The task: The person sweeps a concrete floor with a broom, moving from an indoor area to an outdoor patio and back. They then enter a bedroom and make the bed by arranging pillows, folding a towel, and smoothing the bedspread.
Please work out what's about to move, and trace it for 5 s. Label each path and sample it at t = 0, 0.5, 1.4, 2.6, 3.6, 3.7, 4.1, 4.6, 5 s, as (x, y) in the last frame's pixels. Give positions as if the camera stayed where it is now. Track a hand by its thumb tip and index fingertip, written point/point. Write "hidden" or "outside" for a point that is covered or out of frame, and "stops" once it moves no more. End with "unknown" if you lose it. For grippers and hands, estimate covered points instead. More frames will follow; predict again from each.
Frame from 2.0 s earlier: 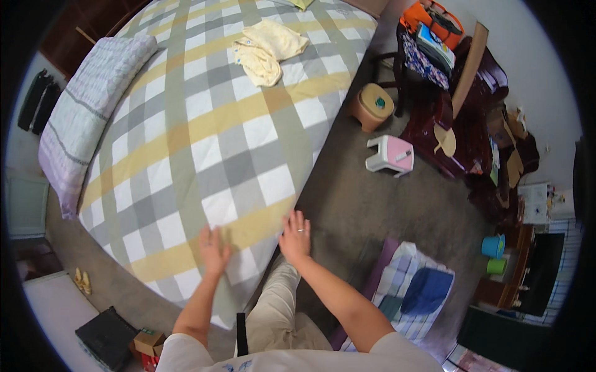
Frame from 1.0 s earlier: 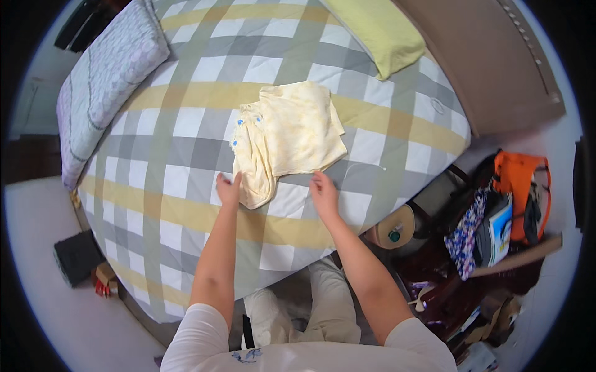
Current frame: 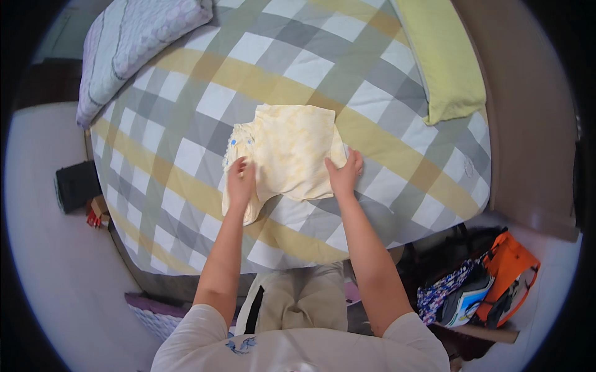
pale yellow garment: (284, 156) (286, 179) (286, 185) (253, 336) (324, 253) (323, 234) (327, 187) (324, 187) (349, 206)
left hand: (253, 168)/(238, 159) (298, 212)/(291, 200) (301, 167)/(292, 160) (222, 357)/(217, 327) (273, 279)/(268, 255) (269, 265)/(264, 244) (347, 242)/(328, 230) (332, 213)/(322, 207) (354, 229)/(352, 223)
right hand: (332, 162)/(349, 152) (342, 192)/(343, 184) (316, 196)/(324, 185) (296, 363)/(271, 325) (372, 228)/(368, 198) (377, 212)/(370, 184) (372, 177)/(367, 155) (346, 191)/(347, 180) (367, 219)/(371, 205)

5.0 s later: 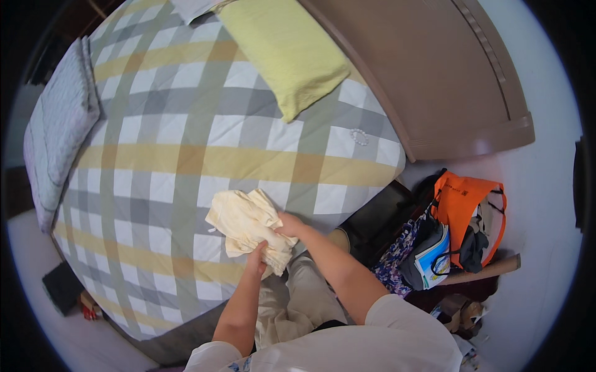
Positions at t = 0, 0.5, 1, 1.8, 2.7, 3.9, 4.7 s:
pale yellow garment: (251, 226) (305, 149) (339, 133) stops
left hand: (266, 244)/(267, 238) (313, 185)/(304, 179) (336, 221)/(335, 203) (346, 207)/(348, 202) (326, 246)/(333, 237) (205, 274)/(190, 268) (223, 331)/(214, 334)
right hand: (274, 231)/(275, 216) (337, 170)/(337, 155) (390, 165)/(400, 164) (395, 160)/(399, 157) (363, 223)/(369, 221) (220, 270)/(210, 266) (226, 306)/(216, 305)

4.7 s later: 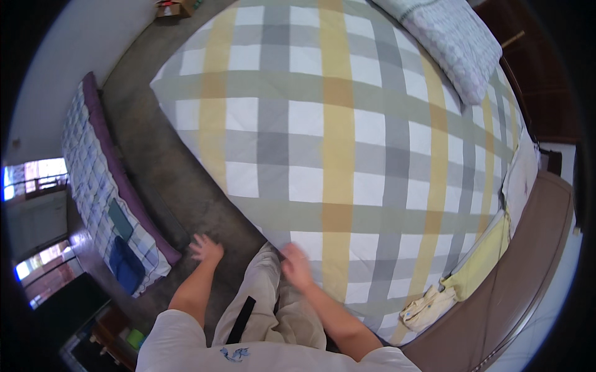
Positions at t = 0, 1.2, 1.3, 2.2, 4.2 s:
left hand: (221, 241)/(208, 225) (160, 89)/(158, 73) (178, 83)/(178, 64) (158, 26)/(165, 21) outside
right hand: (287, 263)/(284, 250) (210, 130)/(219, 114) (213, 126)/(224, 110) (205, 40)/(219, 33) outside

